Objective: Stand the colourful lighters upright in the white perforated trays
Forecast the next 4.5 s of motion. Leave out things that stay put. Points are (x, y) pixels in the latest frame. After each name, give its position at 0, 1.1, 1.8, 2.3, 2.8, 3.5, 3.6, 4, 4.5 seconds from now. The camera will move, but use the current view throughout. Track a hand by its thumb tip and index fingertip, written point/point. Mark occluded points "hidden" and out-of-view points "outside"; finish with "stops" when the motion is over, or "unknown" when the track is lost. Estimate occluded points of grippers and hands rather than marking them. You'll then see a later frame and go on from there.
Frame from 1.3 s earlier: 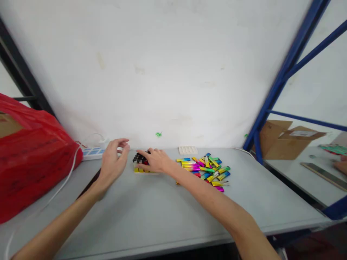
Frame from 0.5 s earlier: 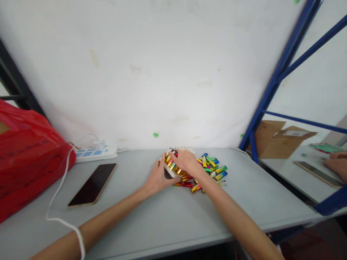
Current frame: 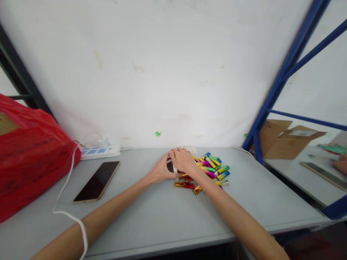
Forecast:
bunch of colourful lighters: (184, 168) (182, 166) (180, 169) (183, 167) (179, 168) (179, 168) (180, 168) (181, 174) (175, 173)
left hand: (181, 175)/(177, 151) (180, 176)/(174, 151) (179, 179)/(175, 151) (180, 178)/(175, 152) (179, 179)/(175, 151) (178, 177)/(174, 151) (177, 177)/(173, 150) (178, 177)/(177, 154) (171, 175)/(171, 153)
right hand: (172, 152)/(171, 151) (192, 152)/(192, 158) (176, 160)/(173, 157) (190, 156)/(188, 158) (176, 164)/(173, 162) (178, 163)/(178, 163) (182, 162)/(181, 161) (176, 167)/(176, 166) (173, 170)/(174, 171)

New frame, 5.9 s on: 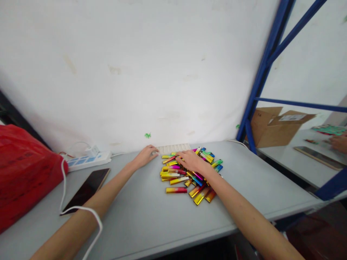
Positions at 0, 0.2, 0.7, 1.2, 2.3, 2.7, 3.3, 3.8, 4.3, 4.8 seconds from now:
white perforated tray: (182, 147) (182, 147) (184, 147) (185, 147) (166, 169) (156, 181) (167, 177) stops
purple and gold lighter: hidden hidden hidden hidden (192, 151) (194, 142) (179, 145) (174, 158) (163, 161) (158, 167)
left hand: (158, 154)/(159, 153) (160, 152)/(162, 148) (176, 151)/(176, 150) (175, 148)/(175, 151) unknown
right hand: (176, 158)/(175, 157) (176, 155)/(177, 157) (190, 142)/(191, 144) (195, 143)/(194, 144) (194, 150)/(194, 151) (193, 141)/(193, 142) (174, 145)/(175, 149) (166, 156)/(175, 165) (160, 162)/(164, 167) (155, 168)/(159, 169)

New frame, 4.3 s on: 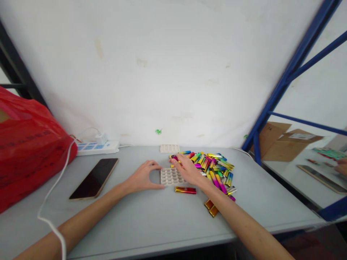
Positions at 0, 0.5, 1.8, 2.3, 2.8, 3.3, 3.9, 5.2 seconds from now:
purple and gold lighter: (175, 159) (167, 164) (163, 162) stops
red and gold lighter: (185, 190) (185, 190) (174, 169) (179, 153) (177, 160) (181, 161) (167, 168) (163, 166)
left hand: (164, 189)/(163, 171) (164, 189)/(164, 170) (164, 188)/(163, 171) (164, 188)/(162, 173) (164, 188)/(162, 173) (164, 188)/(162, 173) (164, 188)/(162, 172) (165, 188)/(157, 177)
right hand: (172, 159)/(174, 165) (164, 165)/(168, 167) (176, 172)/(171, 170) (177, 154)/(177, 152) (176, 151)/(177, 163) (179, 150)/(178, 166) (166, 165)/(170, 170) (192, 150)/(190, 149)

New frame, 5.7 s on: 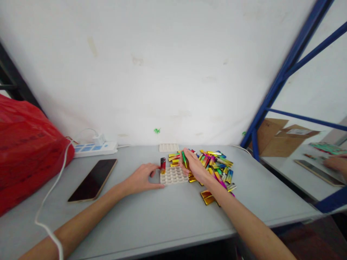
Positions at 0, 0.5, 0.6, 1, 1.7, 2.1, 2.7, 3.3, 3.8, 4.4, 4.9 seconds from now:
green and gold lighter: (185, 160) (186, 159) (185, 159) (173, 165) (163, 169) (163, 166) stops
pink and gold lighter: hidden hidden hidden hidden hidden hidden (191, 148) (188, 148) (184, 152) (188, 155) (172, 167)
right hand: (183, 149)/(181, 160) (184, 152)/(188, 164) (183, 150)/(185, 164) (168, 165)/(170, 168) (163, 171)/(170, 173) (194, 158)/(193, 155) (191, 152)/(191, 152) (189, 147)/(187, 145) (181, 150)/(180, 155) (181, 152)/(186, 162) (168, 166)/(174, 173)

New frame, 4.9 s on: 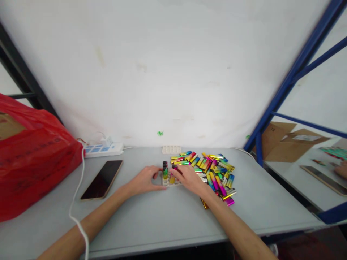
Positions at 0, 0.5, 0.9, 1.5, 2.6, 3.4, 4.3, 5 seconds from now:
pink and gold lighter: (173, 172) (164, 174) stops
green and gold lighter: hidden hidden hidden (189, 159) (186, 159) (166, 182) stops
right hand: (169, 170)/(175, 177) (159, 182)/(167, 178) (190, 162)/(188, 159) (185, 161)/(185, 159) (180, 157)/(181, 164) (162, 182)/(166, 180) (190, 158)/(185, 155) (191, 159)/(186, 156)

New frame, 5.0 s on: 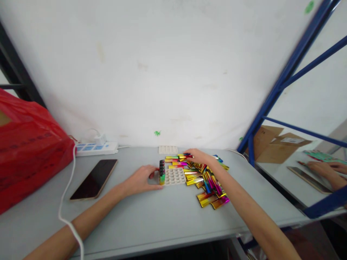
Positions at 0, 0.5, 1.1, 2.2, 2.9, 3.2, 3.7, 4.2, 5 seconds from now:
blue and gold lighter: (186, 155) (187, 158) (190, 154) (170, 160) (167, 165) stops
right hand: (188, 159)/(183, 156) (186, 162)/(185, 159) (189, 149)/(188, 154) (169, 161)/(168, 164) (167, 168)/(166, 164) (187, 157)/(183, 154) (185, 157)/(185, 156) (187, 149)/(185, 152) (180, 156)/(185, 164)

